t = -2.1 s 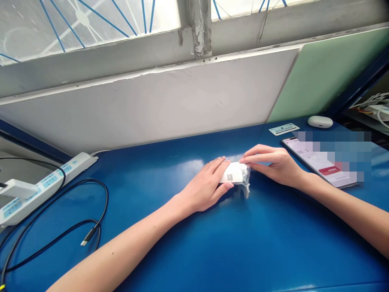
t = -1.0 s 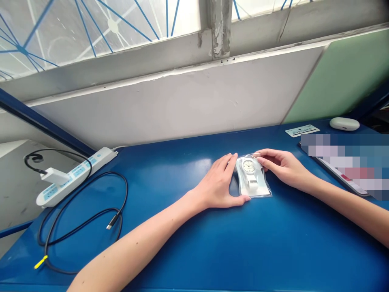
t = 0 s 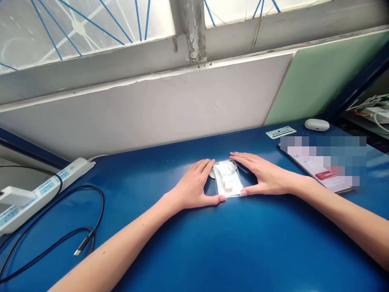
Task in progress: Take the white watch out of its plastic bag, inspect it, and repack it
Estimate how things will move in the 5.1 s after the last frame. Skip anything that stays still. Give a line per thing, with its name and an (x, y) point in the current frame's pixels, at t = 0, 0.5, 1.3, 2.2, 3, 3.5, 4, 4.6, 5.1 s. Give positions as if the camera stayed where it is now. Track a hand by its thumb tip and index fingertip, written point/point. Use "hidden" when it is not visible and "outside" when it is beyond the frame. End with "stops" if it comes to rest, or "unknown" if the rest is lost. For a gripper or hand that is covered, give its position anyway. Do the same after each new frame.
left hand: (224, 200)/(217, 161) (224, 198)/(217, 160) (223, 193)/(216, 164) (218, 187)/(213, 163) (218, 189)/(213, 168) (218, 191)/(215, 168) (220, 190)/(215, 168) (220, 195)/(215, 165) (220, 196)/(215, 167)
right hand: (241, 195)/(229, 157) (238, 188)/(227, 157) (238, 182)/(230, 164) (241, 183)/(231, 159) (243, 185)/(231, 159) (244, 187)/(231, 161) (242, 187)/(231, 163) (244, 186)/(232, 162) (248, 187)/(234, 161)

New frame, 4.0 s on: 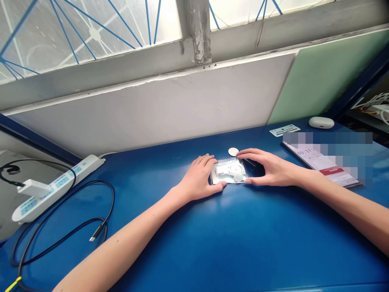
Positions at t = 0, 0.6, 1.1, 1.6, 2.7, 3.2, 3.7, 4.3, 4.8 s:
left hand: (225, 185)/(220, 164) (226, 190)/(220, 162) (225, 190)/(220, 163) (225, 190)/(219, 162) (218, 172)/(219, 167) (222, 184)/(220, 155) (225, 187)/(220, 163) (228, 192)/(220, 163) (226, 191)/(222, 162)
right hand: (247, 182)/(235, 159) (249, 181)/(236, 158) (253, 182)/(239, 157) (252, 182)/(239, 157) (246, 164)/(239, 161) (244, 162)/(236, 157) (250, 181)/(237, 156) (250, 185)/(236, 156) (249, 184)/(235, 157)

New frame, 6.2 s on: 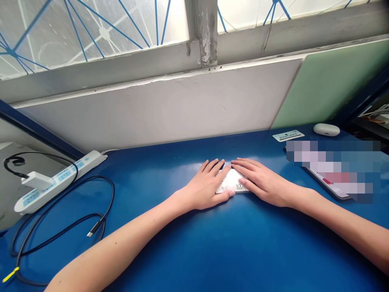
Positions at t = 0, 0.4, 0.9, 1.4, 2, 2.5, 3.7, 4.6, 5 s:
clear plastic bag with white label: (232, 182) (235, 182) (236, 182) (237, 181) (236, 182) (235, 181) (231, 176) (230, 176) (229, 174)
left hand: (235, 194)/(232, 167) (234, 193)/(231, 167) (233, 190)/(231, 168) (234, 190)/(230, 168) (233, 190)/(231, 168) (230, 189)/(230, 169) (230, 187)/(226, 171) (228, 189)/(225, 170) (225, 185)/(221, 165)
right hand: (240, 181)/(231, 167) (246, 177)/(231, 163) (245, 175)/(231, 162) (247, 175)/(231, 159) (246, 175)/(229, 166) (247, 175)/(230, 166) (245, 181)/(236, 175) (243, 179)/(238, 176) (247, 173)/(243, 175)

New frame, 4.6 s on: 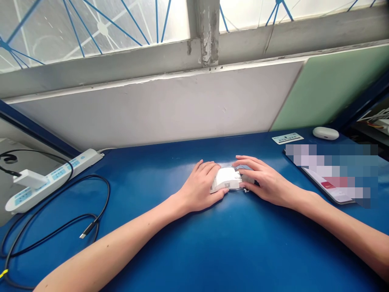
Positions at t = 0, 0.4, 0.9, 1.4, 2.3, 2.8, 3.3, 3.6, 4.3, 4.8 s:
white wristwatch: (238, 176) (238, 174) (236, 176) (237, 175) (242, 171) (242, 173) (243, 173) (244, 172) (246, 171) (247, 161)
right hand: (241, 182)/(237, 179) (245, 176)/(241, 177) (241, 186)/(233, 174) (240, 182)/(235, 177) (250, 175)/(243, 170) (246, 180)/(237, 172) (244, 178)/(236, 172) (246, 178)/(238, 168) (248, 176)/(241, 168) (252, 166)/(248, 162)

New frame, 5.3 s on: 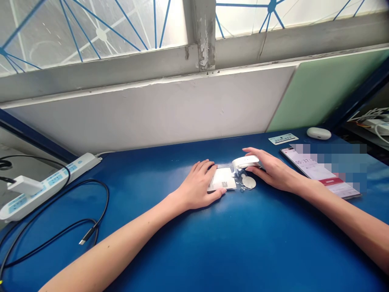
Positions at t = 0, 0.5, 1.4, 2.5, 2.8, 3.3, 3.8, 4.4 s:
white wristwatch: (246, 162) (244, 157) (238, 166) (230, 155) (226, 161) (224, 160) (224, 159) (223, 152)
clear plastic bag with white label: (226, 178) (227, 178) (209, 175) stops
left hand: (225, 191)/(219, 167) (225, 186)/(218, 166) (231, 182)/(233, 161) (239, 170)/(250, 181) (236, 169)/(253, 188) (233, 170)/(248, 189) (230, 170)/(243, 186) (232, 170)/(237, 176)
right hand: (249, 167)/(242, 151) (254, 161)/(244, 149) (245, 171)/(234, 161) (229, 131)/(212, 135) (212, 151)/(203, 152) (217, 142)/(204, 150) (220, 137)/(204, 148) (221, 139)/(211, 140)

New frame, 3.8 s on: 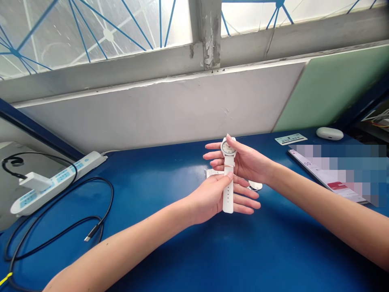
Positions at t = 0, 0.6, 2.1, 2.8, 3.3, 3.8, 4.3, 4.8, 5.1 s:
white wristwatch: (229, 158) (227, 151) (231, 153) (242, 141) (230, 144) (225, 152) (225, 158) (231, 162) (231, 160)
left hand: (235, 170)/(248, 186) (237, 170)/(242, 176) (241, 174)/(252, 184) (233, 167)/(261, 189) (231, 162)/(238, 157) (232, 165)/(235, 165) (241, 169)/(245, 176) (239, 166)/(250, 188) (245, 173)/(249, 185)
right hand: (225, 136)/(208, 147) (226, 138)/(216, 139) (223, 143)/(211, 145) (247, 115)/(229, 127) (230, 132)/(230, 139) (224, 140)/(222, 147) (217, 148)/(214, 153) (220, 154)/(210, 148) (221, 156)/(209, 146)

